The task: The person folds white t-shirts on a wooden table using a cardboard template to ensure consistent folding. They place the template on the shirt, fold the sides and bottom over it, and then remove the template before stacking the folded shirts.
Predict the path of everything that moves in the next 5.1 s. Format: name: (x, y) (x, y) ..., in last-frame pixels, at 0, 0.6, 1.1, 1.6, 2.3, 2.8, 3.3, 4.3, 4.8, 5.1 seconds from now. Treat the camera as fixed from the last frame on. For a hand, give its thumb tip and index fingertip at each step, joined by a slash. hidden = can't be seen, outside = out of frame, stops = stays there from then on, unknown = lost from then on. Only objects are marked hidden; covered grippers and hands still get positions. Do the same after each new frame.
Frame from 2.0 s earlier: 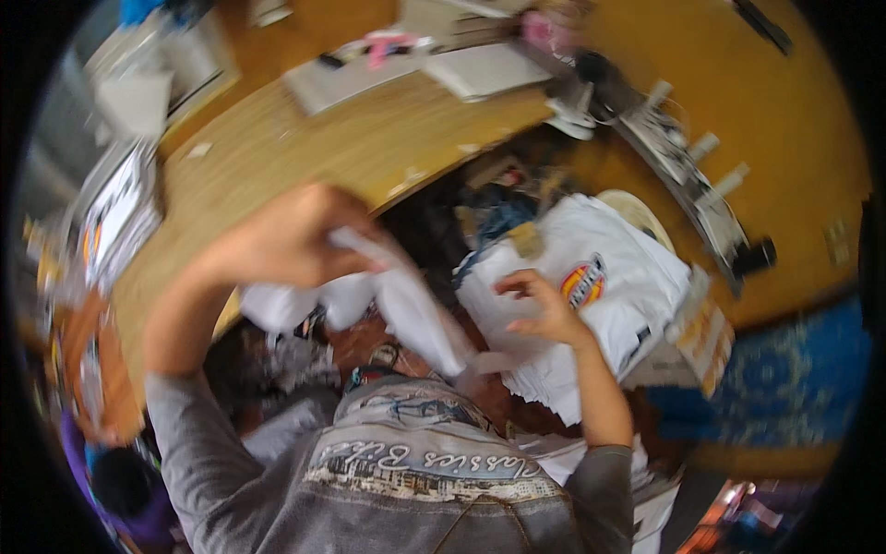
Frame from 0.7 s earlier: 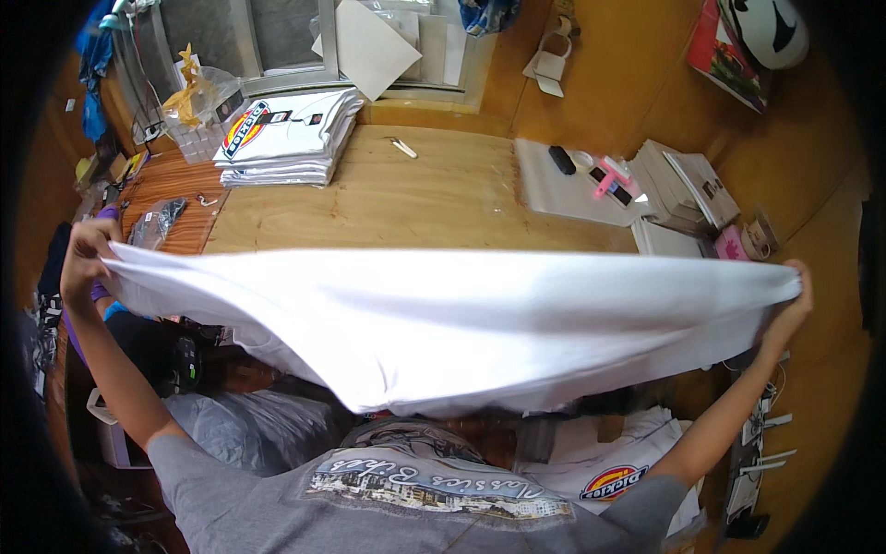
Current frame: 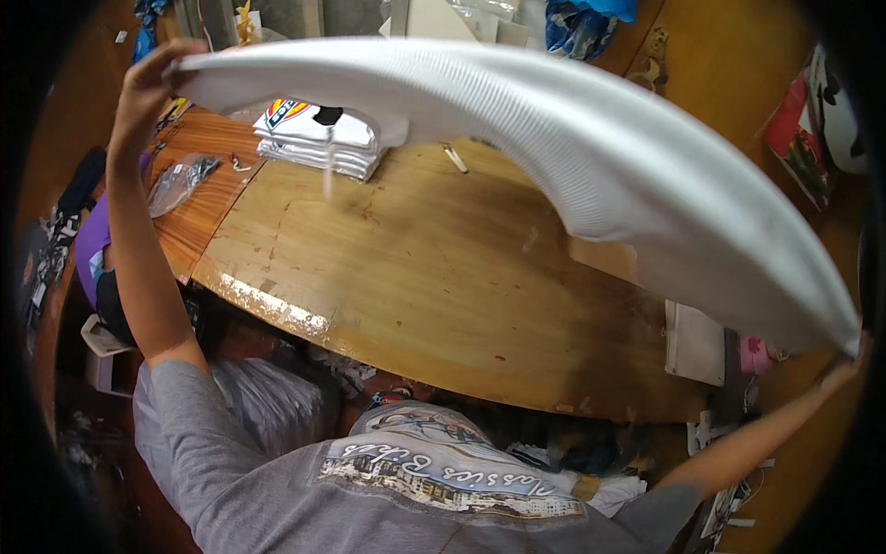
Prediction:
white sleeveless Dickies shirt: (554, 145) (475, 300) (475, 300) (490, 313) (484, 317) (483, 314) (475, 314) (470, 323) (502, 314) (502, 314)
left hand: (191, 80)/(199, 57) (308, 266)/(316, 262) (314, 217)/(306, 207) (289, 286)/(278, 279) (340, 277)/(331, 255) unknown

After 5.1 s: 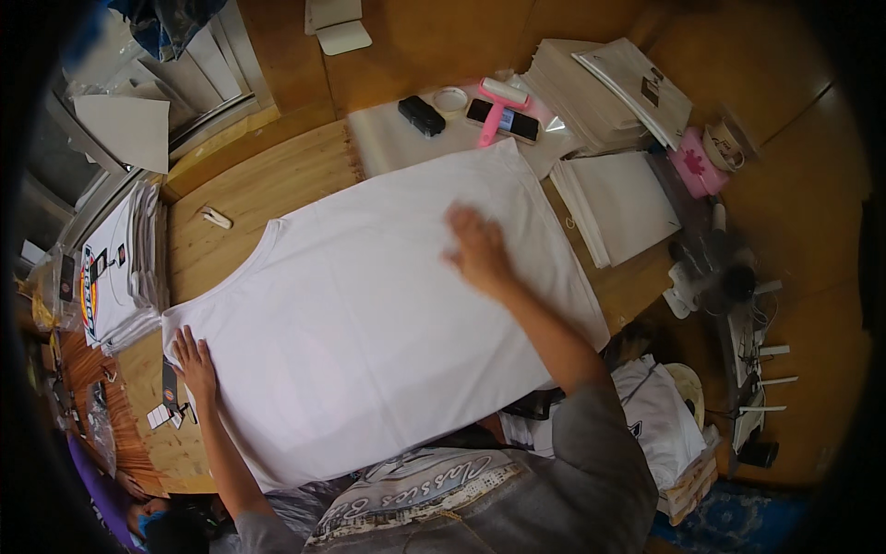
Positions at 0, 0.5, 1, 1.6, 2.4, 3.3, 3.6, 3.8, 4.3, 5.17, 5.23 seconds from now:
white sleeveless Dickies shirt: (381, 319) (381, 319) (381, 319) (381, 319) (381, 319) (381, 319) (411, 304) (397, 333) stops
brown cardboard template: hidden (581, 96) (589, 94) (389, 257) (265, 400) (258, 417) stops
right hand: (455, 237)/(464, 205) (622, 116)/(624, 112) (631, 95)/(632, 92) (458, 345)/(441, 328) (354, 356)/(349, 324) (324, 253)/(302, 230) (306, 217)/(298, 198) (317, 275)/(310, 255) (467, 201)/(456, 193) (450, 273)/(453, 264) (478, 249)/(484, 234)

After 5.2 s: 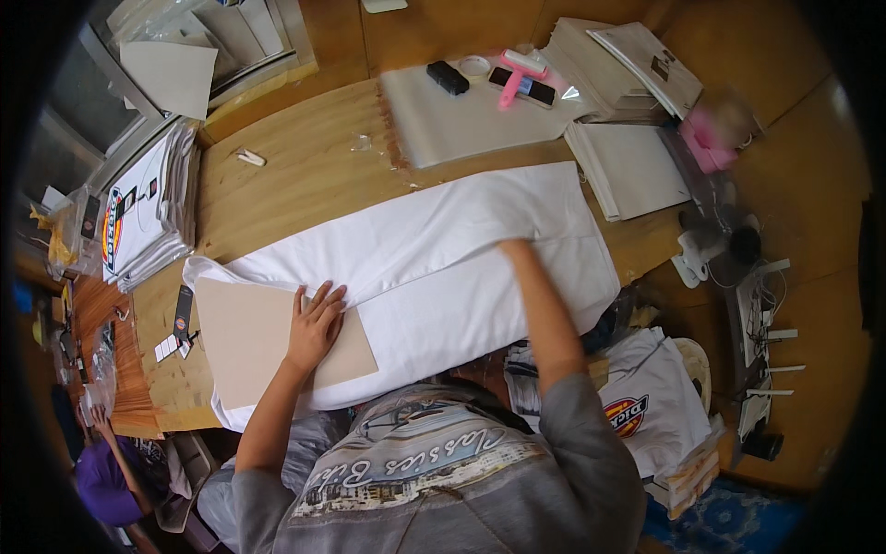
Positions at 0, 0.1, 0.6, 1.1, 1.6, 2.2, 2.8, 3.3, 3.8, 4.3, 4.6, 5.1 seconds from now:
white sleeveless Dickies shirt: (408, 284) (410, 281) (412, 285) (383, 294) (358, 287) (391, 291) (413, 294) (409, 297) (417, 277) stops
left hand: (339, 312)/(340, 305) (337, 314)/(338, 307) (339, 314)/(341, 307) (343, 316)/(340, 304) (201, 289)/(206, 275) (235, 305)/(220, 280) (342, 424)/(344, 419) (316, 375)/(312, 345) (328, 310)/(318, 303) (320, 291)/(312, 283) (324, 289)/(316, 280) (327, 284)/(318, 280)
right hand: (466, 218)/(468, 212) (493, 199)/(499, 186) (591, 194)/(594, 181) (459, 200)/(464, 170) unknown

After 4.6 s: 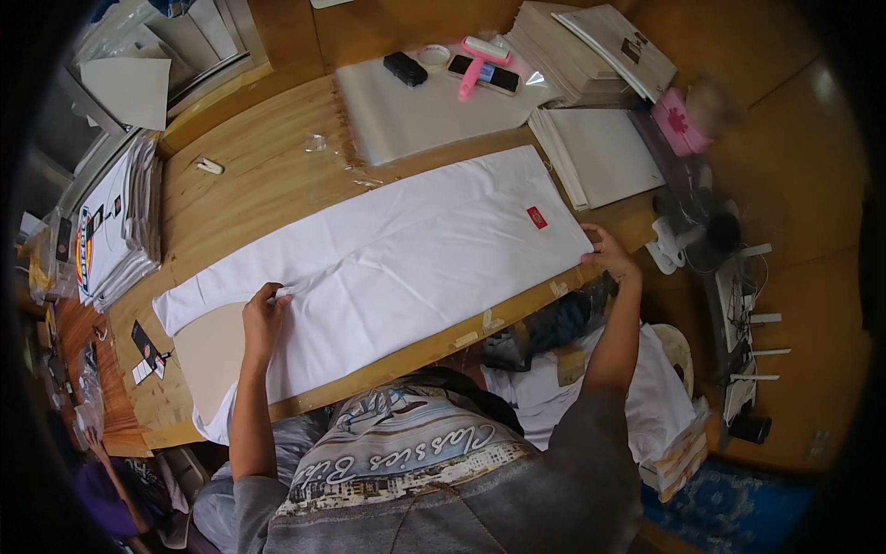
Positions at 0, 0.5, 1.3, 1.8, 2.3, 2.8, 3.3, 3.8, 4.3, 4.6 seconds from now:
white sleeveless Dickies shirt: (381, 277) (382, 279) (346, 286) (324, 307) (326, 306) (326, 308) (361, 294) (362, 290) (333, 292) (332, 293)
left hand: (287, 296)/(279, 287) (290, 291)/(281, 287) (298, 278)/(288, 266) (237, 436)/(217, 415) (206, 414)/(201, 426) (180, 415)/(168, 433) (231, 343)/(205, 330) (471, 191)/(484, 215) (444, 244)/(400, 204) (487, 268)/(464, 214)
right hand: (579, 260)/(578, 229) (554, 182)/(559, 179) (322, 322)/(309, 290) unknown

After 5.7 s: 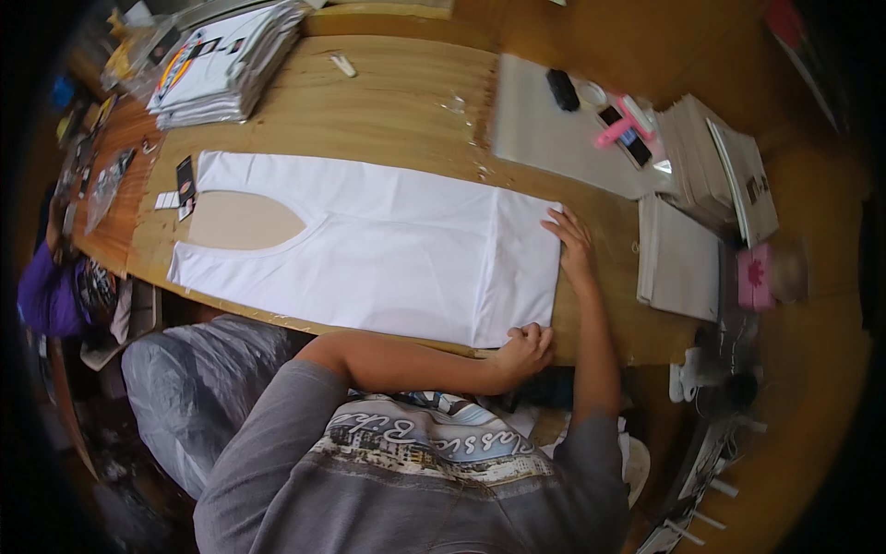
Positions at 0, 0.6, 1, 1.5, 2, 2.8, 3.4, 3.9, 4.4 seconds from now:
white sleeveless Dickies shirt: (374, 249) (371, 272) (354, 262) (350, 261) (345, 264) (261, 119) (336, 234) stops
left hand: (533, 365)/(545, 351) (377, 349)/(359, 329) (276, 302)/(274, 299) (285, 307)/(281, 292) (279, 310)/(262, 301) (156, 171)/(124, 165) (278, 339)/(288, 324) (366, 268)/(354, 249) (359, 269)/(355, 263)
right hand: (567, 238)/(546, 223) (565, 109)/(560, 94) (322, 165)/(330, 165) (317, 160)/(325, 158) (307, 160)/(316, 154) outside (447, 306)/(437, 297) (407, 245)/(396, 226) (396, 250)/(376, 217)

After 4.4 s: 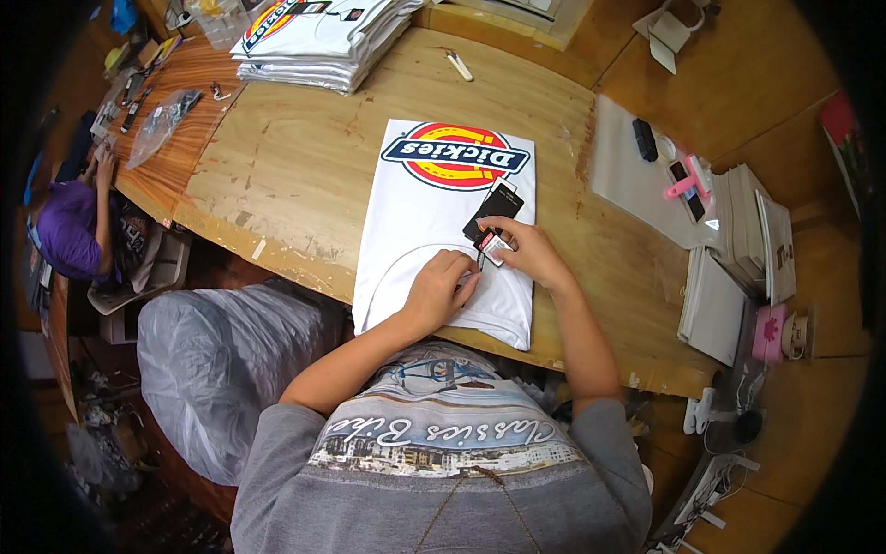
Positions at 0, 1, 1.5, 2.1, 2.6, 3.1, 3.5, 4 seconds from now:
white sleeveless Dickies shirt: (447, 229) (447, 229) (447, 229) (448, 230) (442, 218) (447, 218) (474, 212) outside
left hand: (469, 270)/(467, 264) (473, 195)/(481, 172) (458, 214)/(444, 177) (379, 300)/(346, 261) (390, 308)/(341, 280) (414, 312)/(416, 320) (368, 201)/(376, 204) (233, 22)/(235, 25)
right hand: (498, 258)/(485, 223) (499, 240)/(504, 220) (487, 207)/(498, 183) (487, 349)/(475, 315) (493, 342)/(482, 323) (470, 292)/(448, 291) (515, 289)/(533, 264) (396, 13)/outside

